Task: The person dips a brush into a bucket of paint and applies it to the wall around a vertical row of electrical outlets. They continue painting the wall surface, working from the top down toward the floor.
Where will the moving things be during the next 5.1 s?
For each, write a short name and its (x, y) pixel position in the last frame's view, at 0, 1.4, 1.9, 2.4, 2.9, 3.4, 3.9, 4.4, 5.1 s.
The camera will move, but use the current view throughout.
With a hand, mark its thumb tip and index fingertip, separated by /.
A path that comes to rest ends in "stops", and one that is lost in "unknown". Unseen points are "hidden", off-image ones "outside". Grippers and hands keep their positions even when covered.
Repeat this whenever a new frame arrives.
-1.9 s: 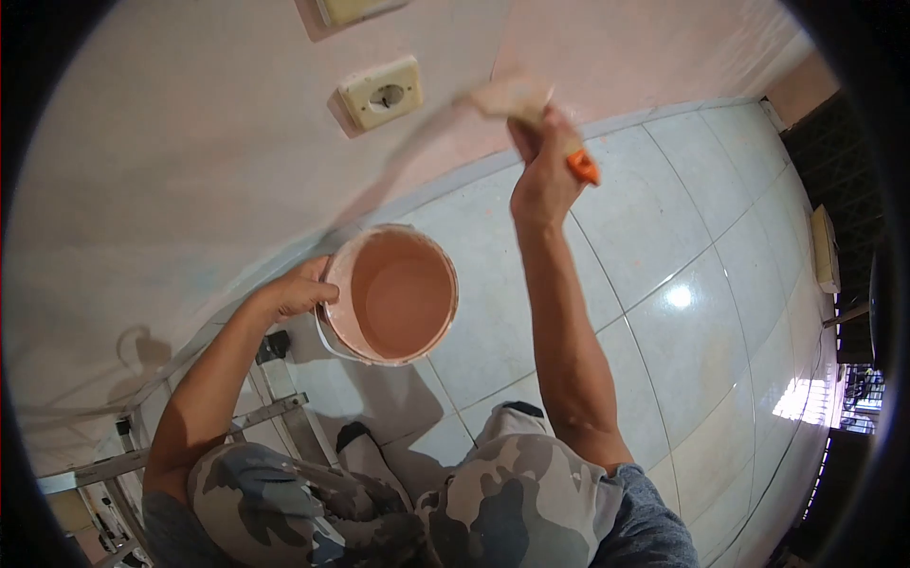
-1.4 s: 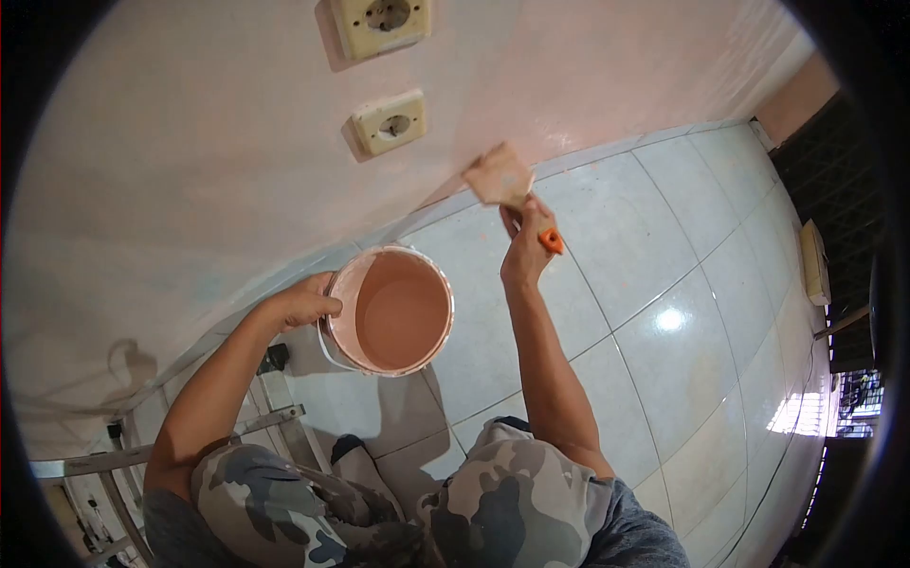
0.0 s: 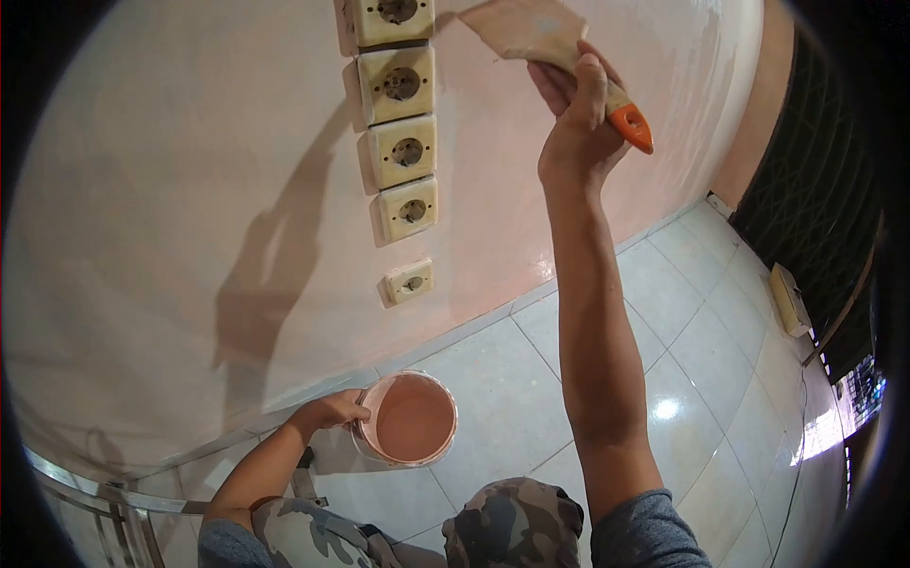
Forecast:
small white bucket of pink paint: (407, 419) (430, 416) (423, 414) (414, 410) (407, 412) stops
paintbrush with orange-tipped handle: (559, 54) (435, 410) (430, 407) (475, 409) (517, 303) (519, 157) (530, 195) (509, 160) (511, 145)
left hand: (371, 419)/(379, 408) (398, 400)/(396, 390) (391, 401)/(394, 389) (379, 398)/(381, 384) (369, 402)/(369, 378) (368, 405)/(370, 386) stops
right hand: (589, 56)/(579, 45) (431, 407)/(433, 403) (435, 407)/(435, 401) (501, 408)/(495, 399) (551, 319)/(537, 304) (552, 176)/(543, 162) (564, 212)/(553, 200) (534, 180)/(528, 166) (541, 161)/(534, 147)

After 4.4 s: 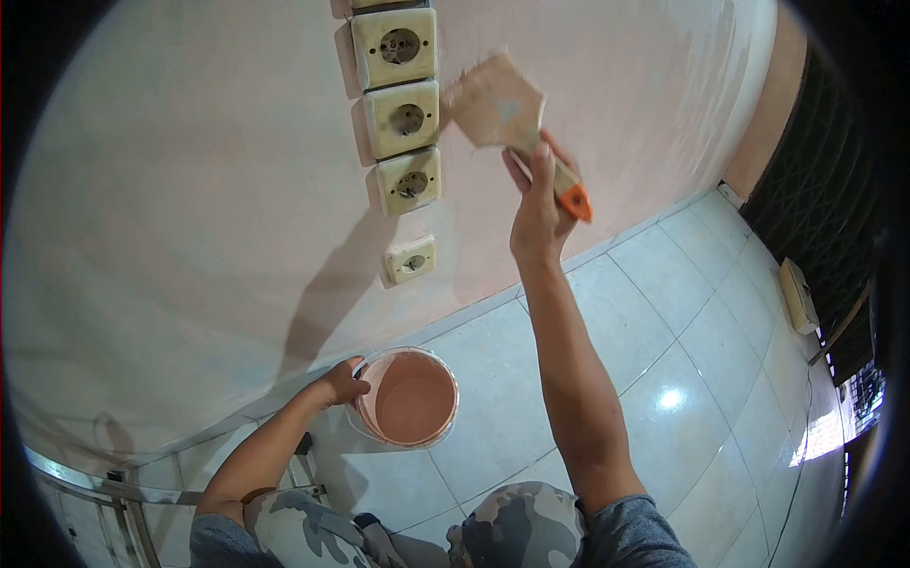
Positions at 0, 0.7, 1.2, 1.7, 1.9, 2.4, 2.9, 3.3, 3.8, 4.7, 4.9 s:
small white bucket of pink paint: (405, 398) (405, 396) (406, 397) (405, 397) (406, 397) (405, 395) (405, 394) (403, 395) (393, 398) (382, 402) (383, 402)
paintbrush with orange-tipped handle: (519, 129) (521, 112) (496, 273) (564, 92) (537, 155) (517, 255) (488, 303) (497, 251) (505, 309) (503, 340) (502, 333)
left hand: (367, 391)/(369, 376) (366, 391)/(370, 373) (369, 390)/(375, 371) (368, 390)/(374, 371) (368, 392)/(372, 374) (365, 389)/(371, 371) (366, 391)/(375, 372) (365, 389)/(373, 373) (352, 397)/(362, 380) (343, 399)/(352, 385) (344, 399)/(353, 382)
right hand: (547, 150)/(540, 137) (554, 130)/(546, 117) (512, 288)/(509, 275) (604, 105)/(590, 97) (570, 169)/(559, 162) (543, 269)/(537, 259) (496, 315)/(495, 309) (517, 270)/(513, 257) (524, 323)/(519, 313) (517, 344)/(514, 337) (517, 337)/(514, 330)

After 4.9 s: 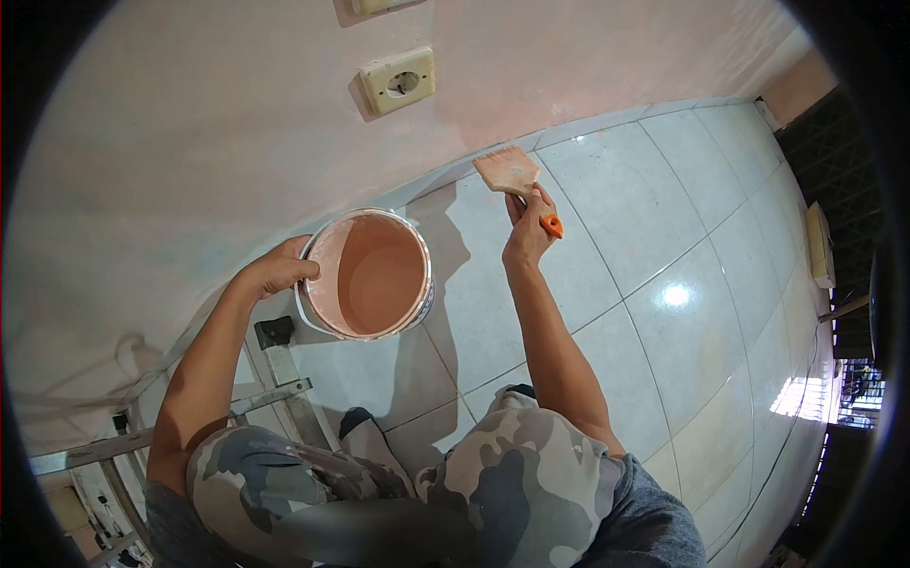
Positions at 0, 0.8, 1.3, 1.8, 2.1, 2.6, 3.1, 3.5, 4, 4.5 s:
small white bucket of pink paint: (367, 274) (367, 274) (367, 276) (368, 275) (367, 274) (365, 274) (404, 281) (404, 279) (397, 273) (384, 269)
paintbrush with orange-tipped handle: (520, 186) (501, 180) (482, 154) (483, 177) (516, 173) (505, 173) (432, 269) (403, 271) (403, 263) (446, 253)
left hand: (316, 274)/(329, 252) (316, 275)/(329, 253) (314, 277)/(328, 257) (316, 274)/(331, 255) (316, 275)/(329, 256) (313, 274)/(326, 253) (358, 261)/(358, 249) (364, 260)/(357, 251) (346, 256)/(356, 243) (335, 255)/(344, 239)
right hand: (539, 192)/(535, 184) (519, 181)/(514, 176) (498, 147)/(495, 146) (502, 186)/(498, 183) (540, 185)/(534, 177) (539, 182)/(531, 171) (435, 262)/(436, 258) (397, 269)/(397, 260) (406, 262)/(404, 256) (475, 248)/(470, 243)

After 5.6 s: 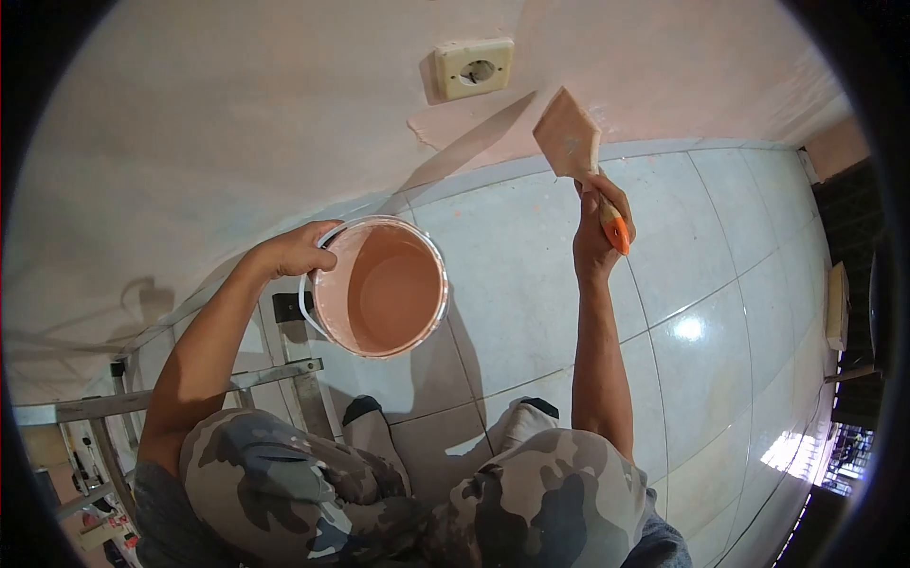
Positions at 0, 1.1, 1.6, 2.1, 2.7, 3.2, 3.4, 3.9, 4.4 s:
small white bucket of pink paint: (378, 287) (382, 288) (381, 288) (375, 287) (353, 289) stops
paintbrush with orange-tipped handle: (582, 163) (508, 165) (585, 132) (514, 190) (470, 175) (541, 166) (457, 201) (506, 168) (491, 187)
left hand: (329, 270)/(352, 243) (333, 263)/(354, 240) (330, 266)/(351, 244) (325, 266)/(346, 242) (303, 275)/(321, 253) stops
right hand: (582, 186)/(581, 176) (510, 185)/(512, 173) (587, 150)/(590, 137) (510, 213)/(517, 205) (476, 197)/(477, 187) (526, 187)/(530, 177) (455, 234)/(455, 221) (509, 190)/(509, 178) (482, 216)/(485, 205)

